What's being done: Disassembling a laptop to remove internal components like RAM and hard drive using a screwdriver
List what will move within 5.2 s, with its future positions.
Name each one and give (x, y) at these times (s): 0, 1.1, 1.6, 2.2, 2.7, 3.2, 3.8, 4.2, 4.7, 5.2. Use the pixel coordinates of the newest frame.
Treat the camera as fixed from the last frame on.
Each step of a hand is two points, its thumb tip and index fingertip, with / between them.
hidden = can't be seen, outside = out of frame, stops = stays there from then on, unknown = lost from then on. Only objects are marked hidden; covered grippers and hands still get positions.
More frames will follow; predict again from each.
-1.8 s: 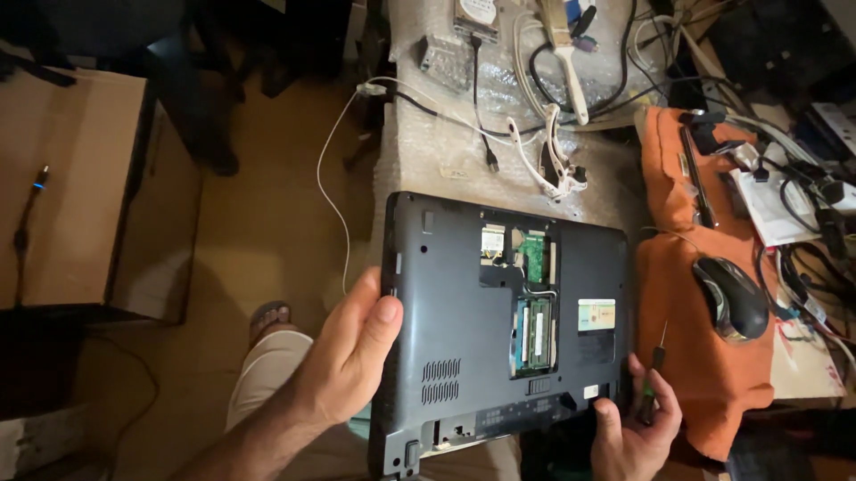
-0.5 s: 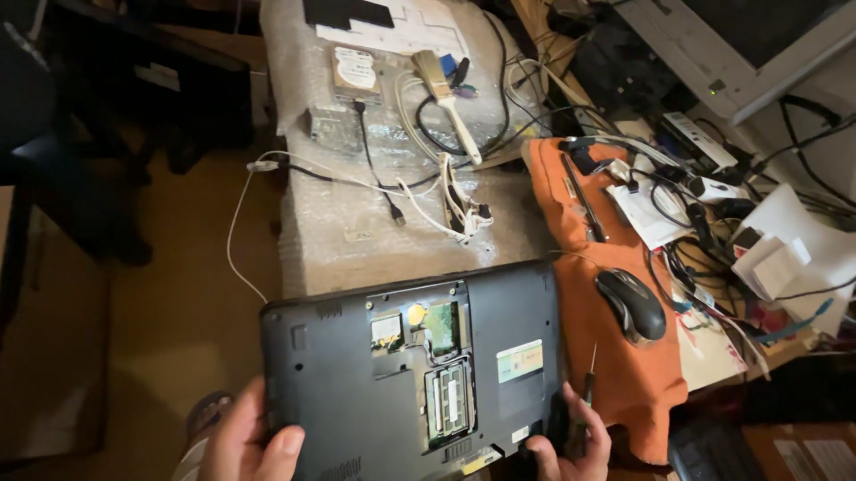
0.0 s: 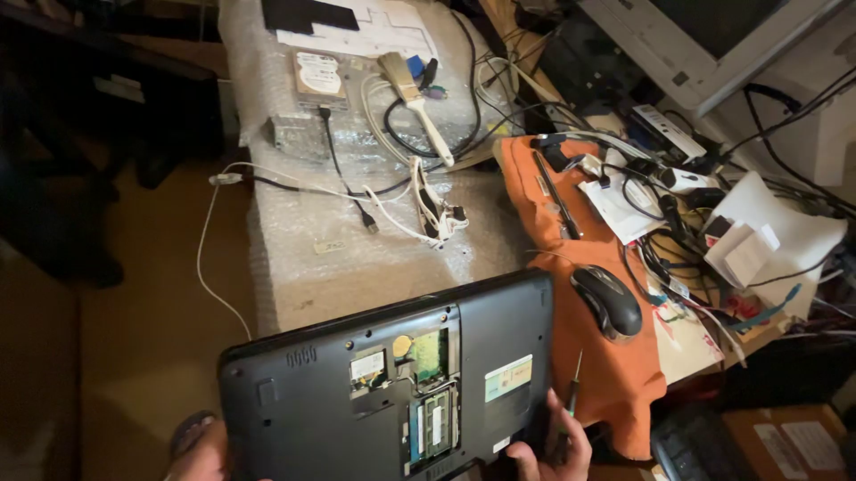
black laptop: (395, 398) (382, 389) (373, 394) stops
green and black screwdriver: (571, 398) (562, 389) (575, 430) (519, 399) (488, 403) (474, 396) (475, 412) (470, 408) (477, 400) (462, 413)
left hand: (258, 464)/(244, 424) (249, 394)/(256, 365) (201, 393)/(195, 363) (349, 401)/(345, 371) (472, 422)/(480, 401) (489, 417)/(468, 413) (468, 418)/(463, 409) (486, 429)/(469, 416) (485, 420)/(464, 409) (491, 421)/(467, 401)
right hand: (511, 450)/(562, 414) (517, 428)/(555, 383) (596, 434)/(569, 411) (527, 404)/(532, 386) (485, 418)/(494, 396) (456, 420)/(508, 383) (474, 419)/(485, 400) (452, 425)/(495, 406) (462, 422)/(511, 401) (467, 419)/(482, 410)

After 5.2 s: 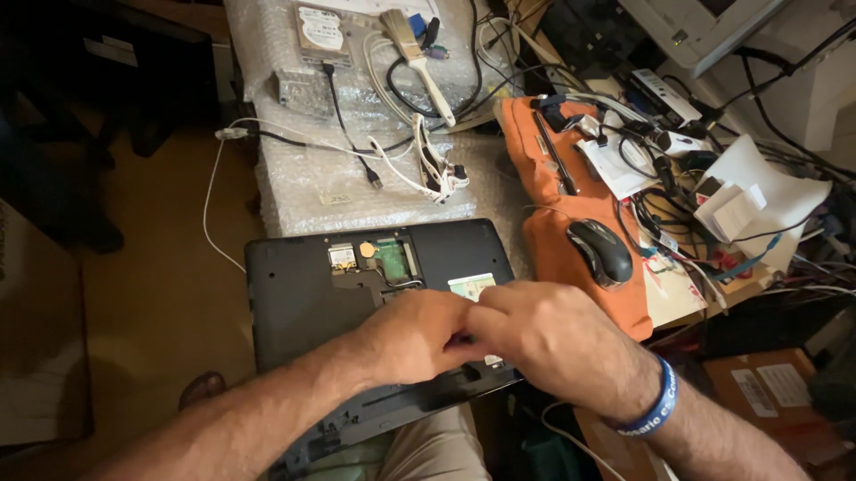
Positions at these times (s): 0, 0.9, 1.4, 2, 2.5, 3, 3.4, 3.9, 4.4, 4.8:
green and black screwdriver: (465, 337) (469, 328) hidden hidden hidden hidden hidden hidden hidden (511, 348)
left hand: (490, 350)/(468, 336) (490, 356)/(462, 332) (484, 358)/(492, 336) (483, 365)/(467, 335) (473, 345)/(454, 338) (465, 362)/(457, 331) (436, 342)/(456, 330) (442, 367)/(456, 345) (463, 339)/(459, 348) (459, 349)/(462, 345)
right hand: (470, 341)/(484, 334) (460, 351)/(476, 322) (482, 340)/(469, 327) (481, 346)/(480, 329) (475, 337)/(488, 329) (461, 356)/(485, 325) (483, 341)/(493, 337) (487, 350)/(483, 334) (489, 361)/(478, 346) (531, 353)/(514, 346)

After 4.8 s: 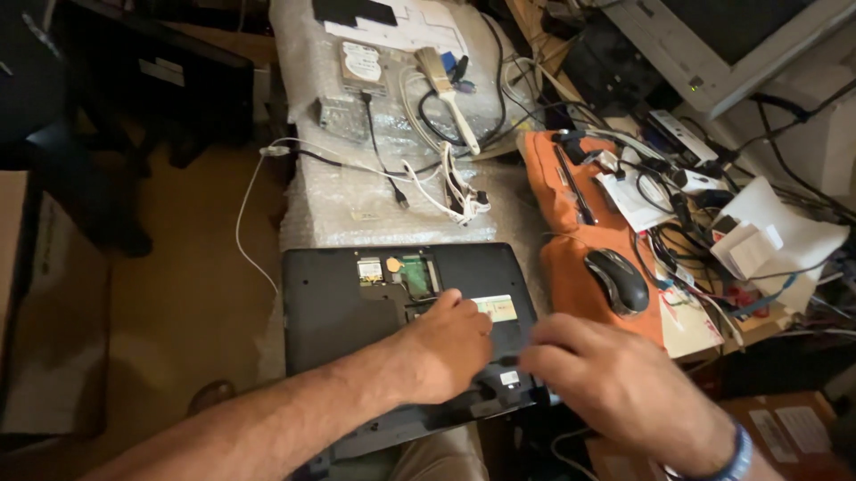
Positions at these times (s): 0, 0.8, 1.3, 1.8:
green and black screwdriver: (524, 363) (589, 392) (576, 406) (574, 397)
left hand: (471, 366)/(474, 362) (477, 353)/(465, 367) (367, 202)/(361, 217) (358, 195)/(362, 201)
right hand: (544, 369)/(528, 361) (605, 401)/(611, 388) (600, 412)/(601, 401) (594, 407)/(602, 393)

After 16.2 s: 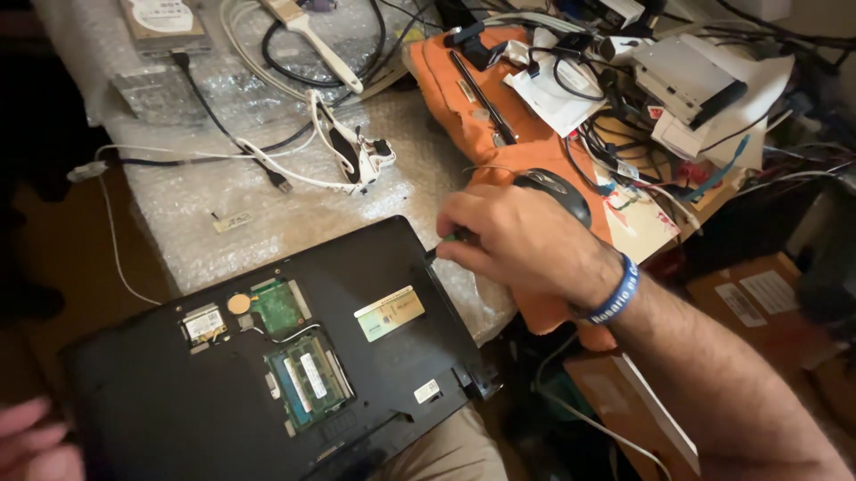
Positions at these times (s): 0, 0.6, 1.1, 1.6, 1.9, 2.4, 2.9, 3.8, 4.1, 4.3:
green and black screwdriver: (455, 238) (421, 231) (408, 247) (407, 257) (419, 237) (407, 248) stops
right hand: (440, 250)/(451, 233) (397, 254)/(425, 224) (401, 238)/(426, 222) (396, 243)/(434, 232) (409, 254)/(424, 224) (399, 256)/(436, 225) (397, 254)/(415, 239) (401, 247)/(423, 235) (402, 256)/(429, 226) (415, 253)/(422, 235)

